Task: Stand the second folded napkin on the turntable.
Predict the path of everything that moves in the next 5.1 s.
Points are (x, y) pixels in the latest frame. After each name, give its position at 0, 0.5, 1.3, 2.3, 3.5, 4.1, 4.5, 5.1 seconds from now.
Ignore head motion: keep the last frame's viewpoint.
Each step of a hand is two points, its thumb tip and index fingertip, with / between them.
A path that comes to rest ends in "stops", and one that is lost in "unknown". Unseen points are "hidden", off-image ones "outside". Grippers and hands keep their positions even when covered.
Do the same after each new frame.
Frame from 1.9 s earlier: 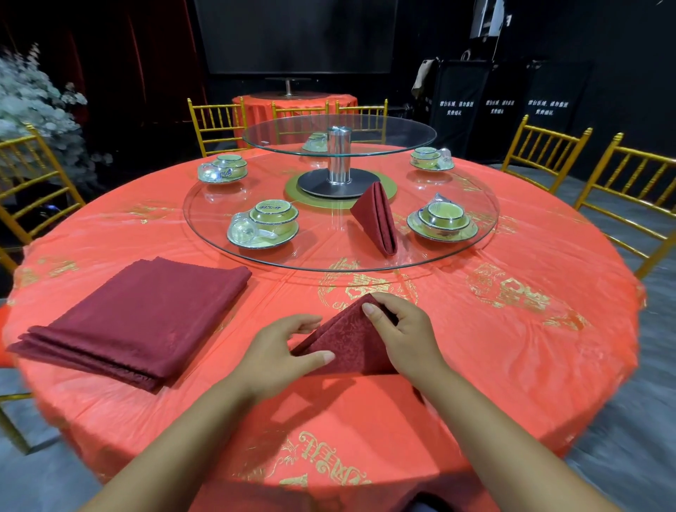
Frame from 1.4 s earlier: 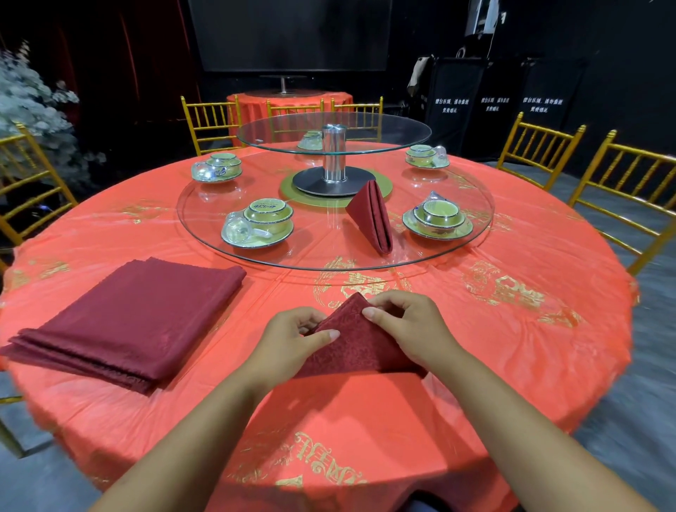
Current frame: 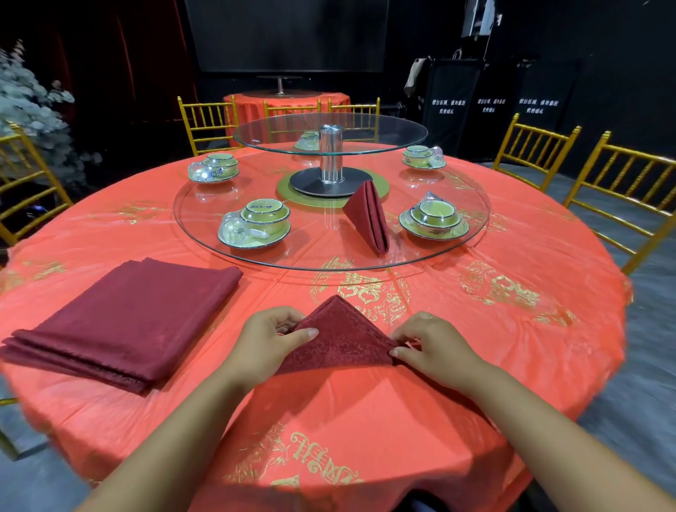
burgundy cloth napkin: (337, 340) (327, 338) (333, 327) (352, 299) (352, 300) (352, 300) (352, 299) (361, 297)
left hand: (315, 332)/(311, 332) (305, 329)/(302, 329) (314, 318)/(311, 317) (331, 261)/(334, 249) (292, 275)/(282, 248) (282, 273)/(275, 257) (311, 265)/(314, 270) (334, 269)/(328, 265)
right hand: (390, 352)/(385, 347) (400, 362)/(388, 354) (380, 340)/(374, 329) (382, 288)/(376, 283) (381, 292)/(377, 290) (381, 292)/(380, 296) (381, 292)/(381, 297) (380, 299)/(378, 293)

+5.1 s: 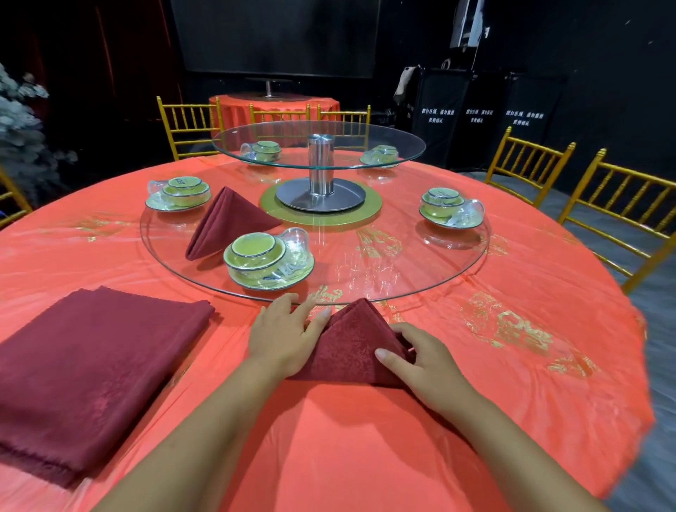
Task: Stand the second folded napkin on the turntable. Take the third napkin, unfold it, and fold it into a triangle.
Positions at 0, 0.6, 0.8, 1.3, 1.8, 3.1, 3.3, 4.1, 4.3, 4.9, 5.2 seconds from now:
burgundy cloth napkin: (354, 346) (414, 286) (400, 277) (369, 247) (355, 233) (362, 232) (358, 229) (359, 240) stops
burgundy cloth napkin: (84, 369) (84, 369) (84, 369) (84, 369) (84, 369) (84, 369) (84, 369) (84, 369) (84, 369) (80, 359) (158, 367)
left hand: (322, 307)/(316, 299) (312, 313)/(297, 288) (328, 325)/(310, 297) (317, 330)/(296, 299) (319, 329)/(296, 298) (320, 328)/(296, 297) (319, 328)/(296, 297) (318, 327)/(296, 298) (311, 324)/(295, 298) (163, 354)/(158, 359) (247, 358)/(236, 362)
right hand: (377, 350)/(375, 341) (426, 290)/(422, 298) (417, 280)/(416, 293) (372, 260)/(383, 250) (360, 245)/(370, 236) (357, 250)/(386, 227) (356, 247)/(382, 225) (336, 384)/(349, 345) (336, 390)/(348, 338) (336, 389)/(349, 344) (345, 384)/(348, 377)

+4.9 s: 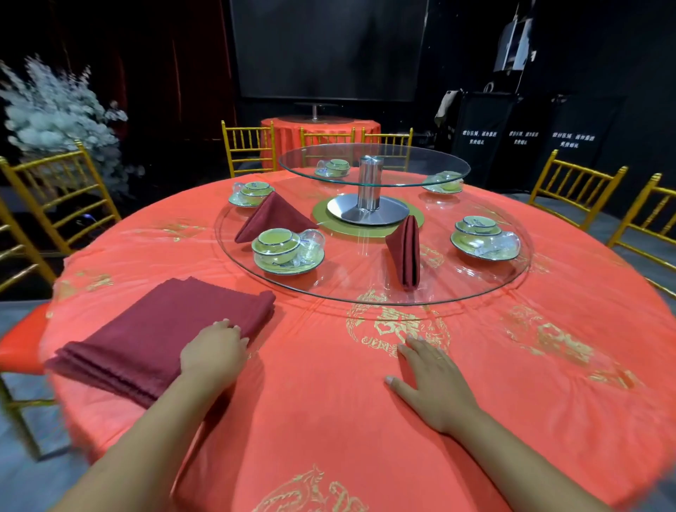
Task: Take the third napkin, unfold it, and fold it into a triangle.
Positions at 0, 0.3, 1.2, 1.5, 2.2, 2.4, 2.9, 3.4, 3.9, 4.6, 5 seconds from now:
burgundy cloth napkin: (174, 333) (236, 343) (360, 372) (362, 364) (396, 374) (396, 377) (408, 394) (409, 393) (402, 399) (394, 396) (371, 385)
left hand: (243, 331)/(237, 336) (313, 338)/(302, 343) (329, 385)/(308, 350) (322, 377)/(299, 344) (336, 410)/(298, 407) (356, 409)/(343, 370) (360, 420)/(343, 379) (380, 377)/(372, 342) (382, 375)/(378, 349) (378, 345)/(367, 325) (351, 352)/(328, 335)
right hand: (385, 373)/(396, 338) (394, 370)/(396, 365) (358, 380)/(359, 351) (338, 414)/(332, 387) (493, 398)/(491, 351) (437, 386)/(441, 346) (452, 389)/(472, 359) (402, 364)/(403, 330) (392, 338)/(385, 329) (423, 356)/(428, 355) (461, 358)/(469, 359)

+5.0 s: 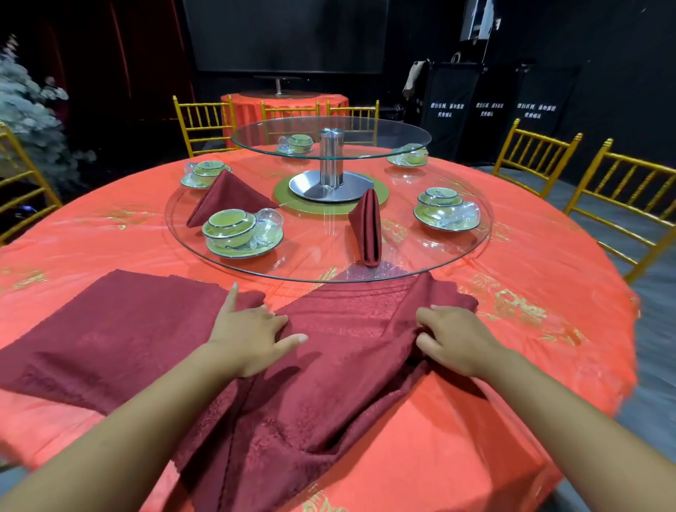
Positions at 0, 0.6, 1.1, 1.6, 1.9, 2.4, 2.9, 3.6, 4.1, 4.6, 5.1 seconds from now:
burgundy cloth napkin: (333, 364) (355, 353) (350, 362) (357, 347) (347, 339) (348, 328) stops
left hand: (306, 333)/(287, 317) (311, 354)/(293, 320) (346, 427)/(339, 367) (348, 365)/(344, 324) (385, 384)/(371, 344) (371, 342)/(356, 304) (369, 364)/(356, 325) (369, 360)/(355, 320) stops
right hand: (419, 330)/(426, 330) (459, 360)/(475, 362) (403, 356)/(413, 346) (435, 343)/(454, 342) (429, 318)/(446, 317) (381, 361)/(388, 326) (381, 352)/(390, 317) (380, 345)/(389, 312) (378, 343)/(389, 310) (375, 372)/(381, 332) (443, 355)/(451, 322)

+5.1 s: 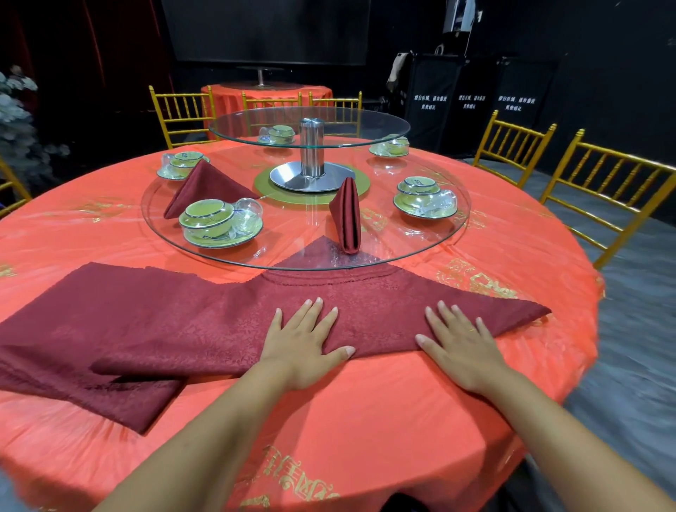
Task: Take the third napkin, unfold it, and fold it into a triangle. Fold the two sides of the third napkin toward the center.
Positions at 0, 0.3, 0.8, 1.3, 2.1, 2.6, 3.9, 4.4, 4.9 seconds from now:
burgundy cloth napkin: (327, 309) (327, 307) (326, 310) (320, 311) (306, 311) (313, 305) (348, 330) stops
left hand: (350, 345)/(335, 304) (350, 346)/(335, 304) (348, 346)/(335, 304) (287, 351)/(286, 307) (215, 366)/(232, 350) (151, 312)/(162, 302) (269, 291)/(255, 259) (273, 287)/(266, 267) (324, 312)/(308, 281)
right hand: (419, 336)/(427, 305) (454, 321)/(469, 299) (345, 328)/(358, 298) (347, 330)/(359, 299) (322, 351)/(328, 311) (325, 346)/(310, 331) (328, 403)/(323, 349) (322, 419)/(319, 353) (323, 420)/(325, 360)

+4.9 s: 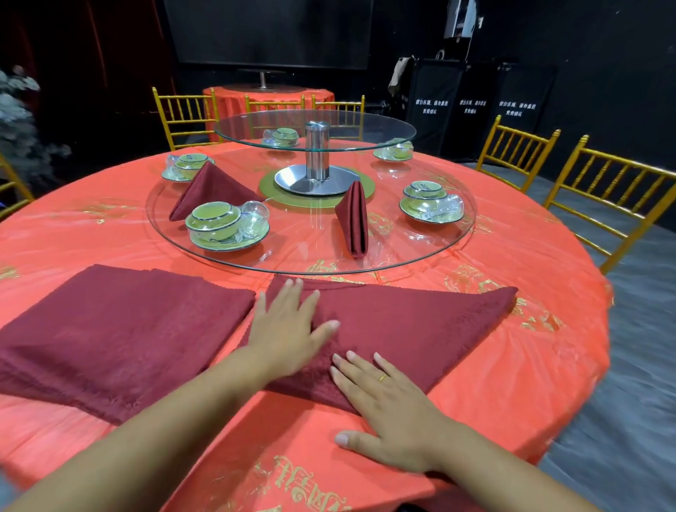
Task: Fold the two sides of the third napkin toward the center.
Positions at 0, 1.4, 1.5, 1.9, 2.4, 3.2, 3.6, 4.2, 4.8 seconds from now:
burgundy cloth napkin: (357, 336) (359, 334) (359, 334) (360, 335) (364, 337) (364, 339) (365, 338) (363, 339) (334, 344)
left hand: (334, 318)/(316, 285) (311, 308)/(294, 281) (317, 304)/(294, 276) (340, 346)/(316, 309) (346, 355)/(318, 310) stops
right hand: (335, 430)/(335, 367) (334, 435)/(332, 363) (335, 434)/(332, 364) (341, 418)/(333, 364) (468, 334)/(477, 312) (498, 300)/(509, 286) (499, 294)/(508, 305) (473, 300)/(476, 301) (343, 304)/(352, 299)

